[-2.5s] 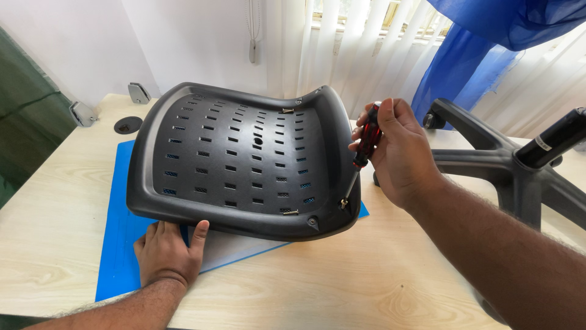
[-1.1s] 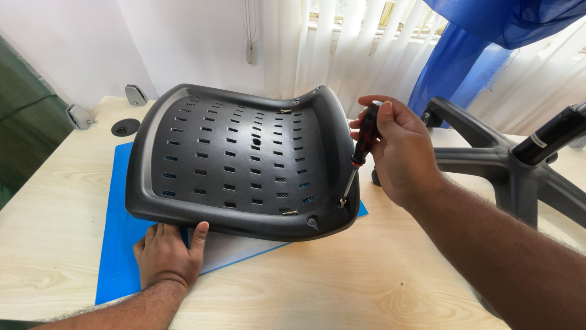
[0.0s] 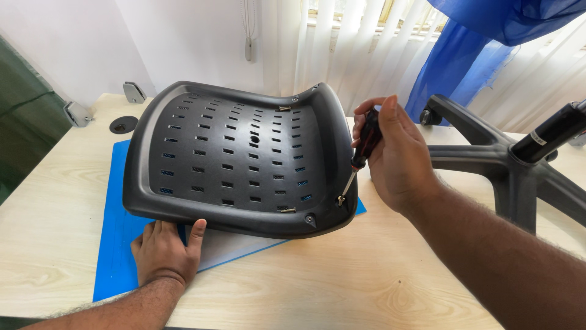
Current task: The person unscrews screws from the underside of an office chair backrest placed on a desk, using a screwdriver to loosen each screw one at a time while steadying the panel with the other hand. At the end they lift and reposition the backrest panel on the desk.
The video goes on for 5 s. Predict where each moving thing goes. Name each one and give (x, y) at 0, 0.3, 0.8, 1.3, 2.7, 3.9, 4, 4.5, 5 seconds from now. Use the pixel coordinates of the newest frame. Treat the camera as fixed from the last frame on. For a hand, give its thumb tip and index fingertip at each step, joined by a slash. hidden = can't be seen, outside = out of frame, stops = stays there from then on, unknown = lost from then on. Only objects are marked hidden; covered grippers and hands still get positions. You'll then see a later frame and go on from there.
right hand: (393, 94)/(360, 106) (383, 92)/(358, 107) (370, 96)/(355, 104) (366, 101)/(350, 104) (386, 98)/(358, 104) (384, 91)/(350, 108) (374, 94)/(355, 108) (377, 93)/(348, 108) (374, 93)/(364, 103)

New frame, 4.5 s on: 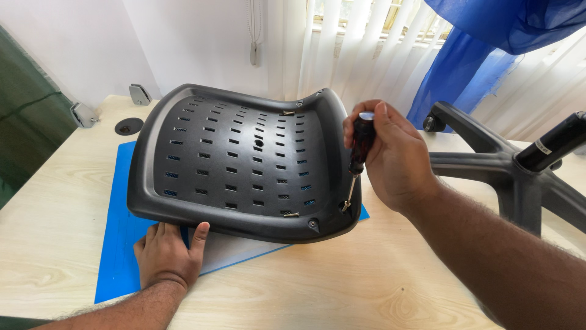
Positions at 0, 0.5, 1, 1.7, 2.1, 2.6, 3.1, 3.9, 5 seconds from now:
red and black screwdriver: (358, 161) (372, 161) (385, 219) (395, 261) (399, 259) (392, 226) (381, 253) (375, 266) (375, 266)
brass-colored screw: (346, 205) (345, 206) (344, 205) (316, 208) (289, 217) stops
right hand: (385, 101)/(356, 115) (382, 100)/(371, 111) (340, 212)/(349, 198) (321, 211)/(324, 207) (328, 211)/(332, 206) (385, 174)/(376, 180) (390, 218)/(393, 225) (386, 211)/(395, 210) (333, 186)/(336, 178)

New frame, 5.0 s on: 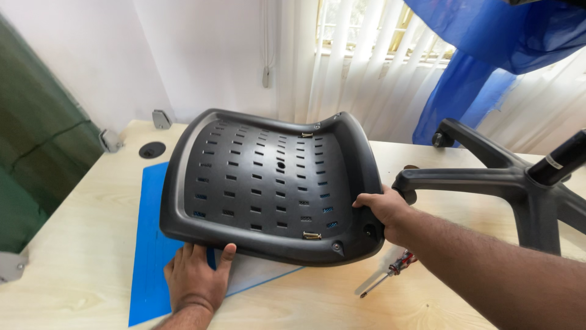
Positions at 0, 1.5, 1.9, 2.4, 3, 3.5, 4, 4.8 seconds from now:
black perforated chair backrest: (271, 185) (268, 183) (283, 185) (297, 174) (300, 142) (278, 145) (215, 161) (220, 168)
left hand: (236, 244)/(207, 238) (217, 194)/(194, 178) (208, 179)/(196, 155) (197, 148)/(204, 144) (214, 187)/(226, 202) (186, 191)/(193, 200) (115, 211)/(134, 228) (133, 212)/(125, 227)
right hand: (356, 203)/(357, 195) (383, 188)/(369, 192) (399, 196)/(393, 203) (403, 221)/(397, 220) (387, 212)/(385, 211) (361, 215)/(358, 218) (320, 222)/(315, 229) (311, 233)/(308, 242)

